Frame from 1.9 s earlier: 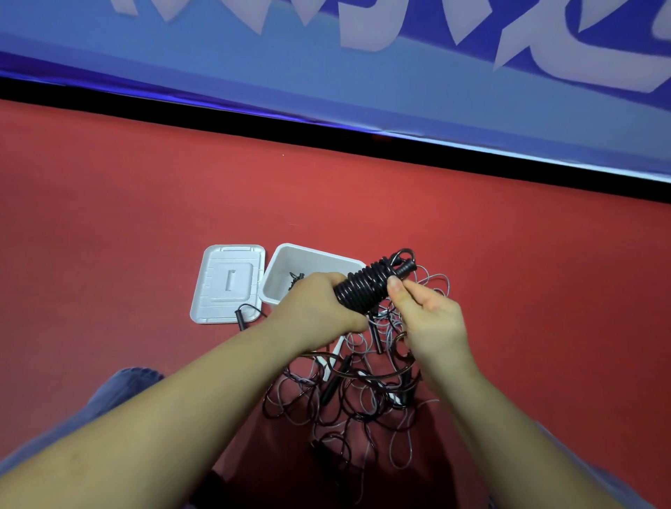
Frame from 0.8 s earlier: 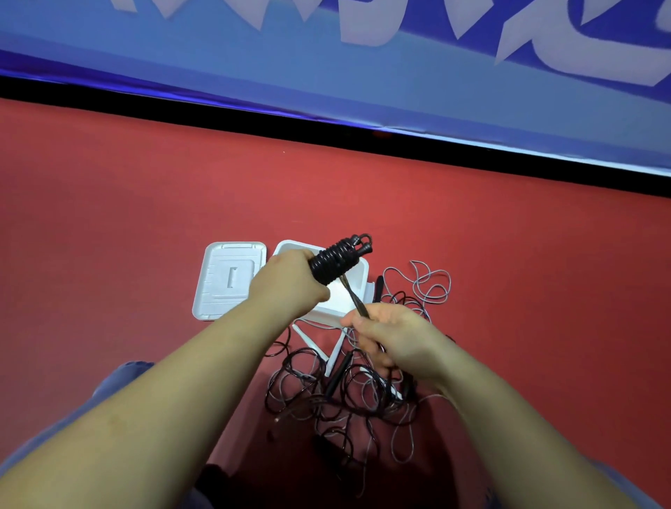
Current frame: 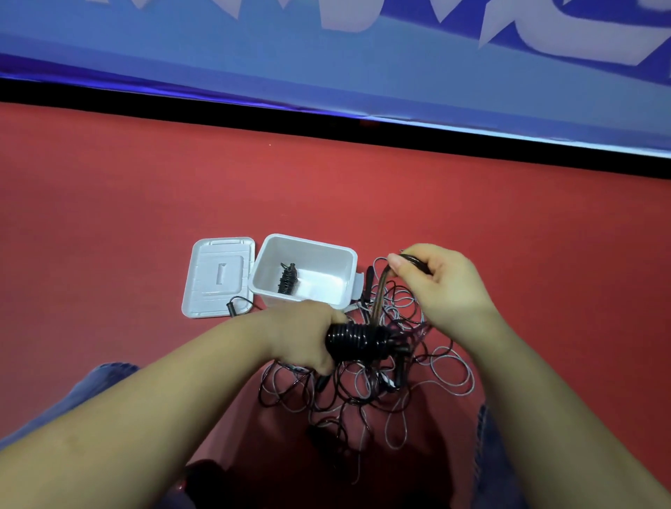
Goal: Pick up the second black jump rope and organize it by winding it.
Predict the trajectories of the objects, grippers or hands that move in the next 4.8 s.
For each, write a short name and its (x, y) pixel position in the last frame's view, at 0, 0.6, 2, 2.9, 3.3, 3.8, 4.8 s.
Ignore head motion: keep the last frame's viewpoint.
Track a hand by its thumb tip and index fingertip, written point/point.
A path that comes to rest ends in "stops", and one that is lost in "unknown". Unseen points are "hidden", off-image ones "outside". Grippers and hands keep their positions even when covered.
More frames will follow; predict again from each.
black jump rope: (359, 341) (345, 281) (363, 301) (337, 280) (332, 283) (321, 267) (350, 303)
left hand: (324, 366)/(336, 350) (324, 322)/(326, 305) (340, 345)/(336, 327) (373, 300)/(350, 303) (354, 306)/(354, 299) (334, 292)/(331, 281) (376, 307)/(367, 302)
right hand: (390, 255)/(400, 283) (375, 277)/(371, 302) (381, 252)/(392, 285) (363, 254)/(351, 264) (357, 262)/(343, 279) (355, 279)/(333, 269) (365, 247)/(352, 276)

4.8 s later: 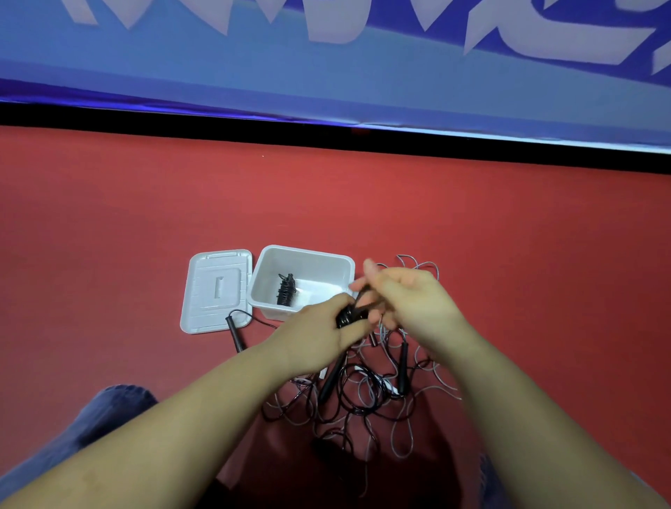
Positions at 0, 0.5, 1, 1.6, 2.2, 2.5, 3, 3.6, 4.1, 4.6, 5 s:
black jump rope: (349, 315) (338, 297) (336, 306) (343, 288) (339, 279) (351, 275) (356, 290) (357, 296) (353, 291) (361, 305) (369, 307)
left hand: (376, 318)/(367, 313) (359, 301)/(360, 301) (360, 316)/(363, 306) (360, 292)/(357, 281) (346, 303)/(347, 266) (362, 297)/(357, 239) (388, 298)/(367, 251) (378, 306)/(372, 246) (375, 298)/(370, 235) (381, 313)/(382, 242) (379, 325)/(376, 251)
right hand: (361, 259)/(351, 288) (351, 299)/(365, 304) (350, 300)/(372, 319) (343, 295)/(346, 269) (331, 305)/(324, 265) (348, 277)/(347, 258) (378, 253)/(371, 261) (372, 264)/(374, 274) (374, 264)/(370, 261) (389, 244)/(363, 256) (379, 268)/(379, 268)

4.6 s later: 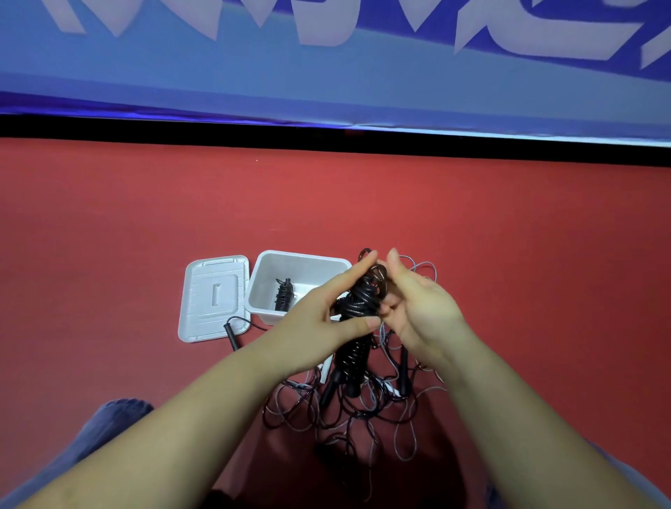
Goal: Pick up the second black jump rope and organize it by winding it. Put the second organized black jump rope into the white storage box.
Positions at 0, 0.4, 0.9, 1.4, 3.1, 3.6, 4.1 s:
black jump rope: (359, 313) (367, 316) (384, 417) (307, 479) (300, 288) (300, 298) (301, 301)
left hand: (379, 320)/(377, 248) (377, 333)/(372, 257) (430, 432)/(419, 360) (308, 309)/(388, 334) (285, 289)/(295, 283) (290, 289)/(293, 287) (297, 291)/(298, 292)
right hand: (385, 250)/(359, 262) (376, 275)/(375, 275) (435, 291)/(460, 291) (319, 469)/(310, 304) (303, 280)/(301, 280) (305, 295)/(303, 300) (307, 296)/(307, 303)

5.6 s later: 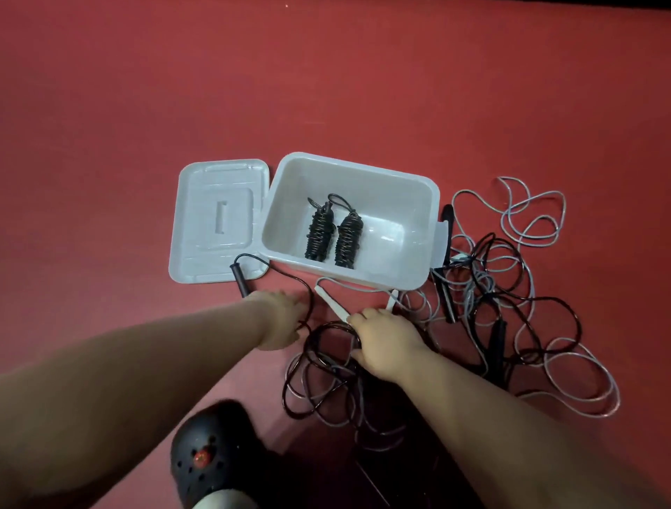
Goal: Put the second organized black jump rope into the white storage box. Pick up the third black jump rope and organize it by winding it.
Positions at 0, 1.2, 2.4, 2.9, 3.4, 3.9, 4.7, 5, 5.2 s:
black jump rope: (315, 341) (254, 282) hidden (537, 236) (452, 289) (494, 331) (478, 331) (473, 342) (414, 341)
left hand: (303, 328)/(307, 305) (220, 300)/(221, 295) outside (611, 206)/(610, 258) (591, 139)/(595, 152) (496, 317)/(536, 319) (524, 321)/(562, 310) (529, 327)/(586, 314) (486, 221)/(534, 184)
right hand: (349, 346)/(350, 316) (276, 303)/(275, 301) unknown

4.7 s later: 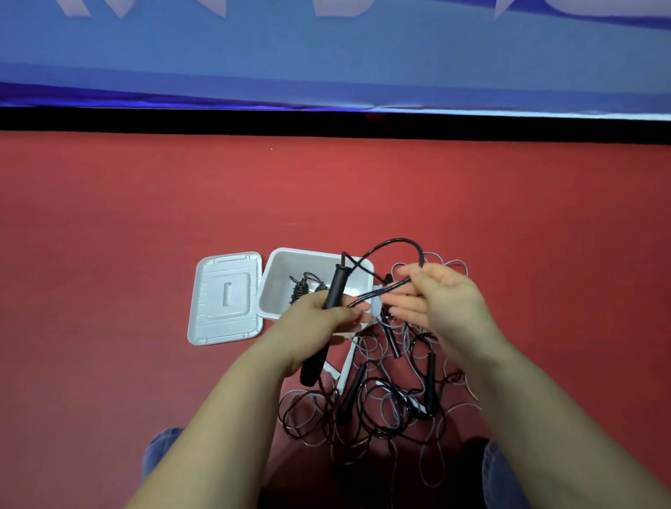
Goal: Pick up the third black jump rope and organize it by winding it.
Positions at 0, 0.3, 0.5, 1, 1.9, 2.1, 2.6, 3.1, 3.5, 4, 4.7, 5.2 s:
black jump rope: (331, 310) (331, 313) (314, 313) (310, 309) (303, 306) (322, 324) (317, 314) (334, 328) (322, 320) (315, 313) (317, 305) (335, 324)
left hand: (358, 312)/(368, 307) (357, 313)/(368, 305) (337, 280)/(345, 270) (338, 288)/(348, 273) (324, 269)/(333, 257) (348, 326)/(366, 308) (344, 280)/(350, 275) (361, 331)/(368, 326) (349, 297)/(357, 294) (345, 295)/(354, 276) (340, 262)/(348, 263) (364, 328)/(377, 321)
right hand: (407, 267)/(394, 273) (421, 259)/(411, 257) (350, 357)/(339, 332) (382, 286)/(368, 291) (357, 318)/(358, 335) (392, 274)/(377, 279) (352, 356)/(348, 348) (395, 278)/(380, 284) (364, 336)/(356, 322) (385, 289)/(375, 294) (383, 327)/(391, 340) (418, 258)/(402, 266)

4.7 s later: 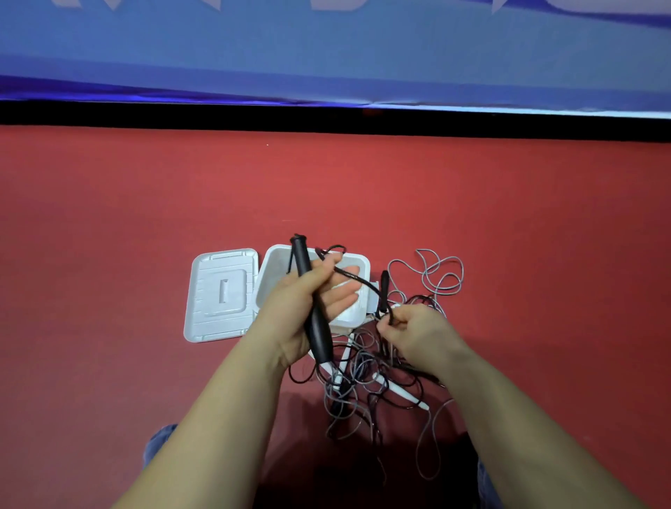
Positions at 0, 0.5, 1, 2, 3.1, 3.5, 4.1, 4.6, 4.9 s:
black jump rope: (313, 302) (332, 322) (312, 302) (311, 304) (322, 315) (323, 314) (329, 320) (311, 310) (325, 325)
left hand: (337, 260)/(345, 261) (360, 325)/(373, 318) (335, 264)/(344, 254) (342, 273)/(348, 260) (348, 312)/(362, 287) (353, 302)/(360, 292) (349, 323)/(369, 298) (332, 271)/(331, 266) (344, 279)/(356, 281)
right hand: (380, 324)/(387, 337) (415, 256)/(398, 264) (359, 337)/(368, 333) (369, 305)/(369, 316) (384, 276)/(376, 285) (400, 252)/(388, 257) (386, 277)/(371, 280) (343, 344)/(344, 333) (361, 297)/(365, 291)

